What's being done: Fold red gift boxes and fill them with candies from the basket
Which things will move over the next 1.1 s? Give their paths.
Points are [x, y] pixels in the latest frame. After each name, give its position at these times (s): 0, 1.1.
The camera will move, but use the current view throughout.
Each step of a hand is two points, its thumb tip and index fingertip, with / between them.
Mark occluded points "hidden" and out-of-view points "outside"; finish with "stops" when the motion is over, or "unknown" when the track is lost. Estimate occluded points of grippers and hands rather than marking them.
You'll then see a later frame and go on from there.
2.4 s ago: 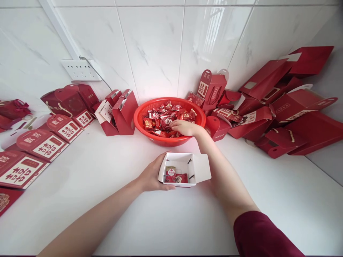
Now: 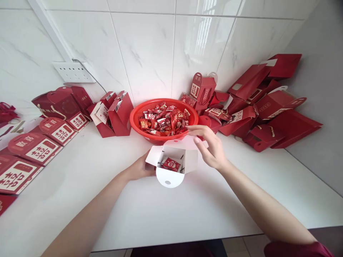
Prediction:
right hand: [196, 141]/[190, 140] [184, 166]/[187, 143]

